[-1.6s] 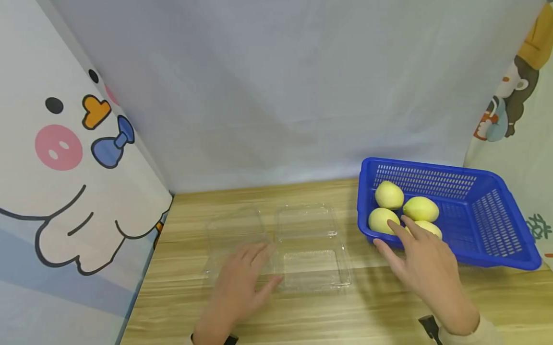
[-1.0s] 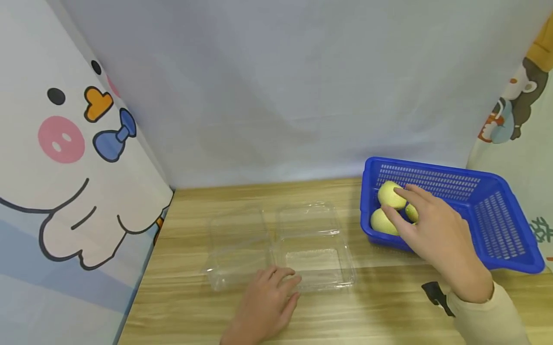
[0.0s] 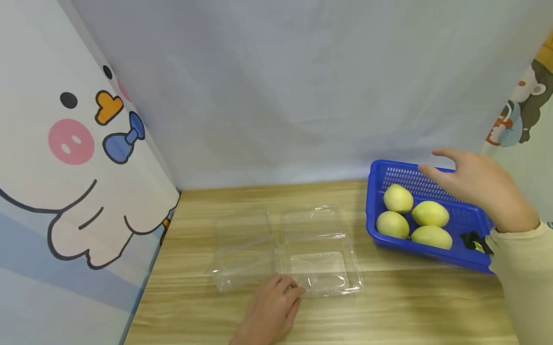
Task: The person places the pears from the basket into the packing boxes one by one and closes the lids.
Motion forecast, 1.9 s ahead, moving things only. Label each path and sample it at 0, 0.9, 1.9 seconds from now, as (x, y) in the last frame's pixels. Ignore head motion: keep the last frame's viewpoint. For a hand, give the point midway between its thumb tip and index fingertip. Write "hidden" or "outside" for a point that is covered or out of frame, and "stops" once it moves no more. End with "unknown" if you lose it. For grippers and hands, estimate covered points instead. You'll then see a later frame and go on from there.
right hand: (416, 159) (413, 166) (402, 190)

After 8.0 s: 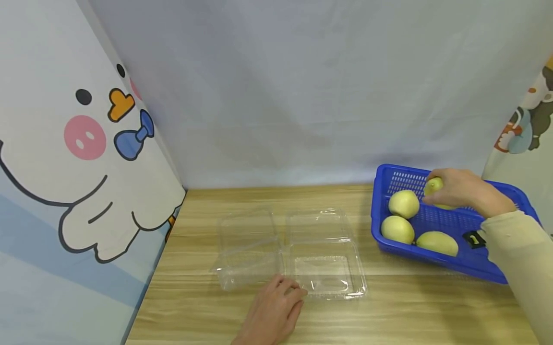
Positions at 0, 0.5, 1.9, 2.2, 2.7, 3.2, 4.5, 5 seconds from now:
yellow-green pear: (440, 193) (433, 195) (415, 202) (415, 203) (411, 204) (408, 206) (401, 215) (397, 217)
right hand: (415, 190) (408, 192) (388, 201) (388, 201) (384, 203) (382, 206) (374, 214) (372, 218)

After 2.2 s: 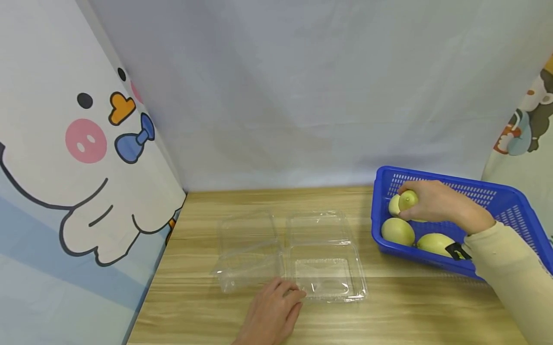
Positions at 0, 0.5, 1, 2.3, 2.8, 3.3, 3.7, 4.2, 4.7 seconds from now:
yellow-green pear: (415, 205) (411, 206) (408, 208) (401, 217) (397, 219) (392, 222) (389, 225) (383, 229) (381, 230)
right hand: (388, 203) (384, 205) (382, 208) (374, 216) (372, 220) (367, 221) (364, 225) (360, 228) (358, 230)

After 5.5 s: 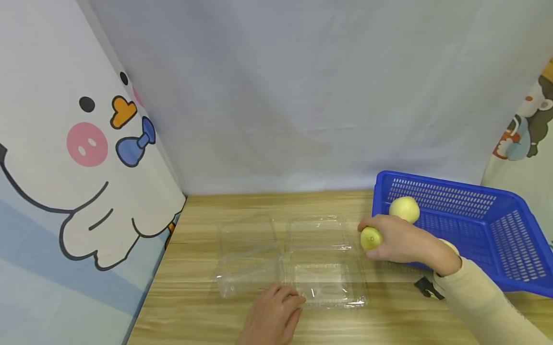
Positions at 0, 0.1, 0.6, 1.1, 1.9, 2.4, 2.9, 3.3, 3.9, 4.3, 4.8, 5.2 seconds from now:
yellow-green pear: (377, 241) (376, 241) (372, 246) (366, 254) (358, 266) (354, 269) (349, 273) (344, 276) (342, 276) (339, 280) (338, 287) (338, 288)
right hand: (353, 240) (353, 241) (349, 245) (344, 253) (338, 267) (335, 270) (330, 273) (326, 276) (323, 275) (321, 279) (323, 285) (323, 285)

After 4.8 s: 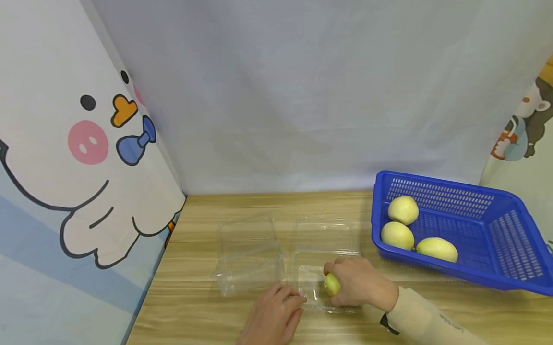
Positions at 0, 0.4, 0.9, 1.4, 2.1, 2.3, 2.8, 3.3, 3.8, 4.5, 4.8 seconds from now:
right hand: (323, 284) (322, 284) (322, 285) (321, 282) (322, 273) (323, 265) (328, 242) (339, 224) (353, 211) (372, 206) (374, 210)

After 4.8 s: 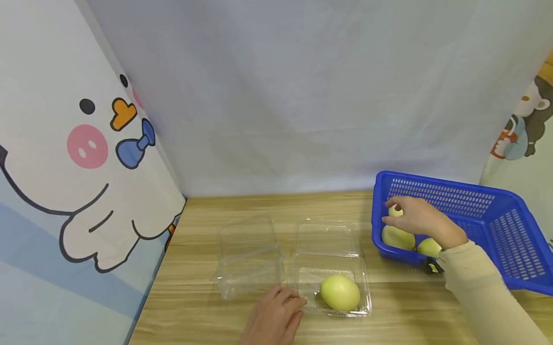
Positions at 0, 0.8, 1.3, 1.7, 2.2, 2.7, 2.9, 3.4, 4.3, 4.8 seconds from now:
pale yellow pear: (398, 238) (398, 238) (398, 238) (397, 237) (397, 237) (398, 239) (399, 238) (398, 233) (400, 223) (401, 220)
right hand: (375, 211) (379, 214) (379, 224) (376, 228) (377, 231) (378, 234) (378, 232) (378, 228) (379, 220) (380, 217)

